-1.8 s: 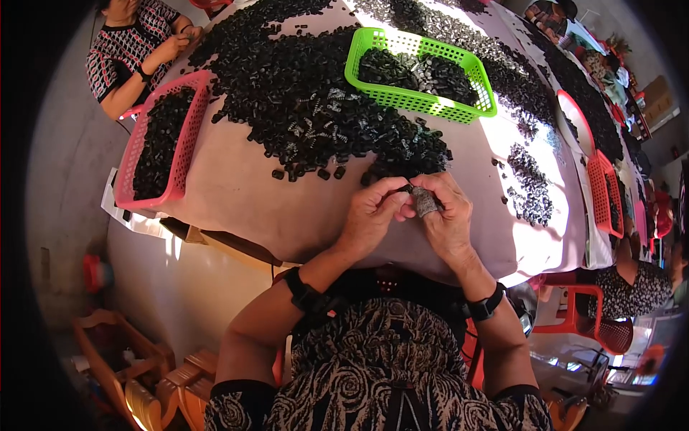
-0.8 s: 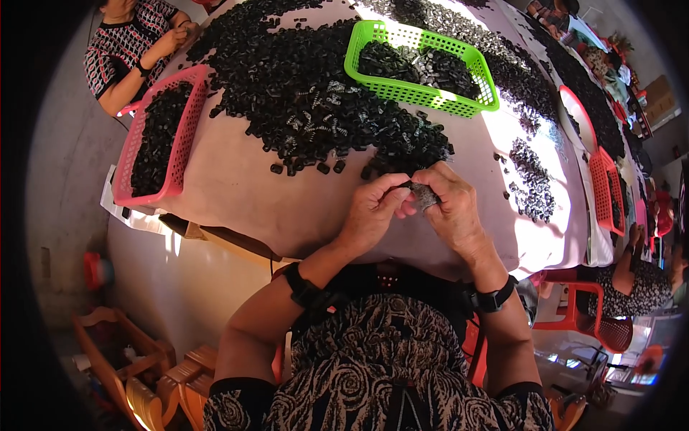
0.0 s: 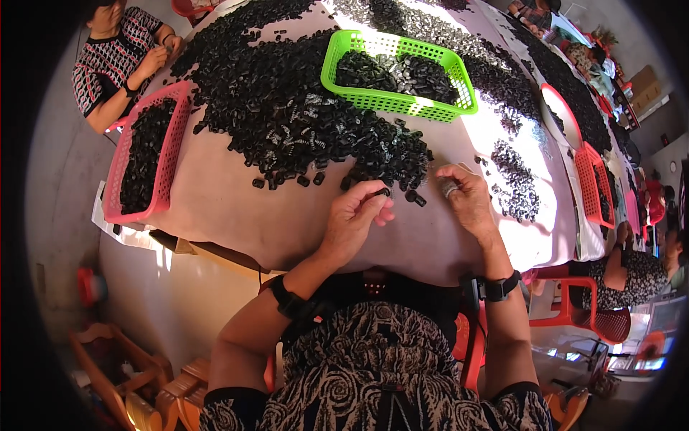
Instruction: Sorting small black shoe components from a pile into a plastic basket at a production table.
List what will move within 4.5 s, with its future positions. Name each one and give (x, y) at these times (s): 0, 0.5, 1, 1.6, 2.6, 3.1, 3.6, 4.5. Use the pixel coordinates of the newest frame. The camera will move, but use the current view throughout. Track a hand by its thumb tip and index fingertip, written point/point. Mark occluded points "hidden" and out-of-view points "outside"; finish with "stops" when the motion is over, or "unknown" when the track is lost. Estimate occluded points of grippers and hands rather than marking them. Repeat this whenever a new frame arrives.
right hand: (448, 185)/(440, 174) (441, 195)/(429, 180) (447, 189)/(445, 175) (445, 192)/(434, 183) (445, 182)/(435, 167) (442, 180)/(436, 171) (421, 199)/(404, 185) (420, 205)/(405, 190)

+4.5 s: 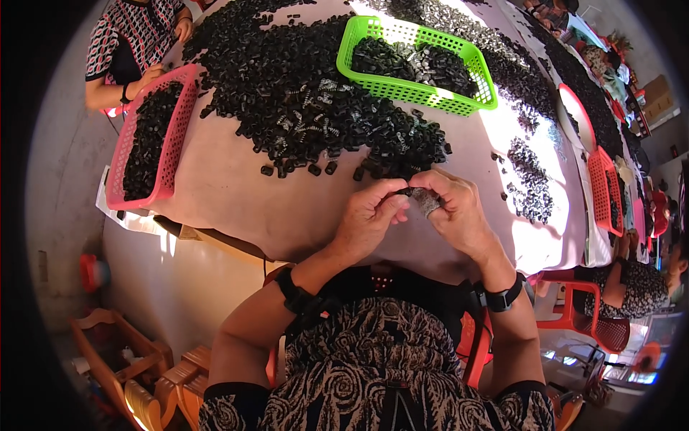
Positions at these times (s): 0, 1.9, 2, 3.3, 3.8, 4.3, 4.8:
left hand: (401, 198)/(408, 186) (401, 206)/(408, 195) (402, 207)/(409, 196) (371, 179)/(376, 168) (387, 188)/(392, 179) (397, 198)/(401, 189) (403, 202)/(408, 189)
right hand: (435, 200)/(420, 184) (427, 201)/(422, 203) (427, 202)/(423, 206) (450, 97)/(458, 122) (450, 189)/(433, 178) (447, 189)/(443, 179) (433, 194)/(435, 184)

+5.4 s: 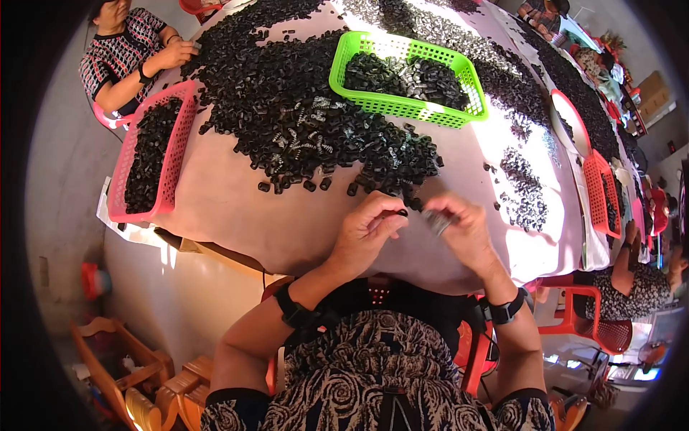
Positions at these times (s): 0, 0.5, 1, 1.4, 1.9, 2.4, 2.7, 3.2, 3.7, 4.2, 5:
small black plastic clip: (401, 212) (390, 200) (396, 207) stops
left hand: (399, 219)/(404, 209) (388, 207)/(393, 197) (395, 213)/(401, 204) stops
right hand: (426, 221)/(425, 213) (461, 198)/(459, 188) (450, 201)/(452, 195) (419, 204)/(419, 197) (417, 210)/(416, 198) (421, 218)/(412, 200) (419, 215)/(410, 201) (410, 213)/(412, 204) (411, 210)/(414, 206) (411, 212)/(412, 208) (413, 215)/(411, 204)

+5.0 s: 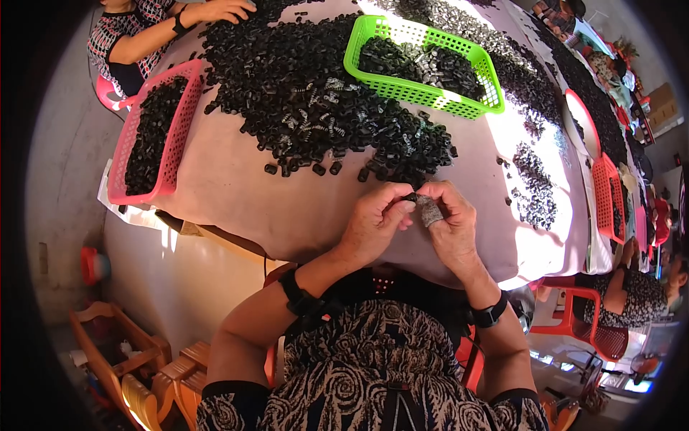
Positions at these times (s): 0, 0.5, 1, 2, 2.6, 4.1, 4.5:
small black plastic clip: (410, 197) (411, 199) (411, 198) (398, 183) (401, 186) (414, 199) (414, 203)
left hand: (408, 205)/(412, 194) (410, 206)/(415, 197) (411, 206)/(415, 192) (393, 190)/(397, 175) (399, 194)/(401, 179) (411, 209)/(416, 195) (411, 212)/(416, 199)
right hand: (424, 205)/(422, 194) (434, 211)/(425, 189) (434, 207)/(424, 189) (442, 206)/(435, 190) (439, 204)/(428, 186) (427, 203)/(425, 192) (432, 206)/(427, 196)

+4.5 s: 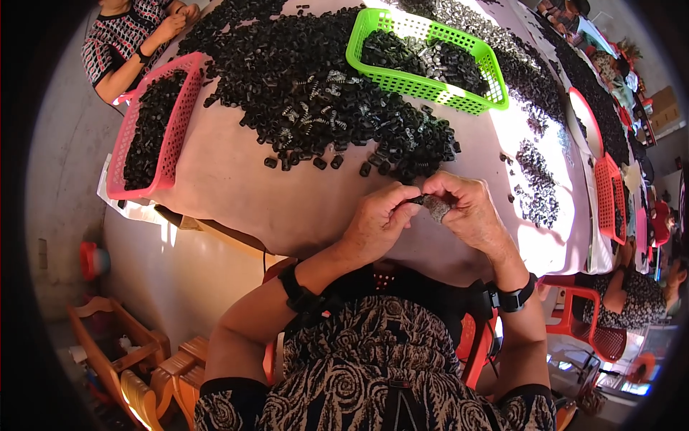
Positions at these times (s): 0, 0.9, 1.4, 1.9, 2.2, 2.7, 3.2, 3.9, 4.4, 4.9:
small black plastic clip: (418, 199) (418, 203) (437, 224) (444, 219) (449, 216) hidden hidden hidden hidden hidden
small black plastic clip: hidden hidden hidden hidden hidden (442, 201) (442, 201) (431, 196) (420, 202) (419, 196)
left hand: (414, 208)/(419, 195) (409, 205)/(418, 193) (432, 228)/(440, 218) (438, 250)/(451, 223) (413, 206)/(414, 172) (383, 177)/(392, 169) (402, 194)/(409, 187) (422, 219)/(428, 194) (419, 209)/(420, 195) (410, 199)/(419, 198)
right hand: (435, 202)/(430, 192) (438, 207)/(427, 199) (442, 223)/(435, 222) (449, 231)/(437, 247) (456, 210)/(455, 232) (476, 115)/(469, 125) (448, 207)/(446, 195) (423, 207)/(436, 188) (415, 213)/(424, 196) (428, 211)/(428, 196)

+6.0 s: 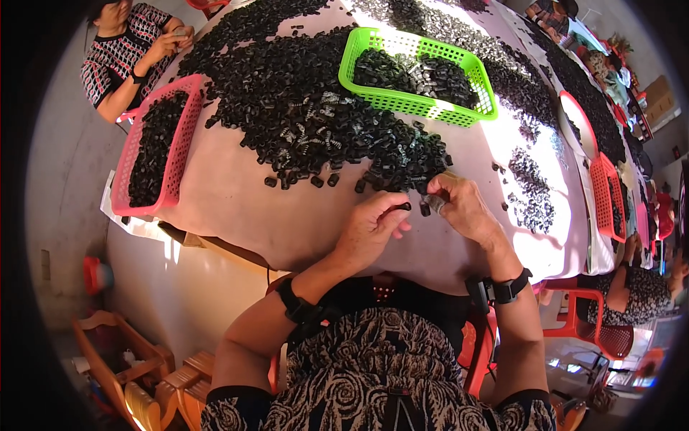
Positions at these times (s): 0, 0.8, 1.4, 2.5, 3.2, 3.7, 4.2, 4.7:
right hand: (444, 203)/(435, 191) (432, 211)/(424, 200) (425, 218)/(416, 200) (510, 212)/(508, 203) (454, 210)/(442, 203) (434, 211)/(420, 196) stops

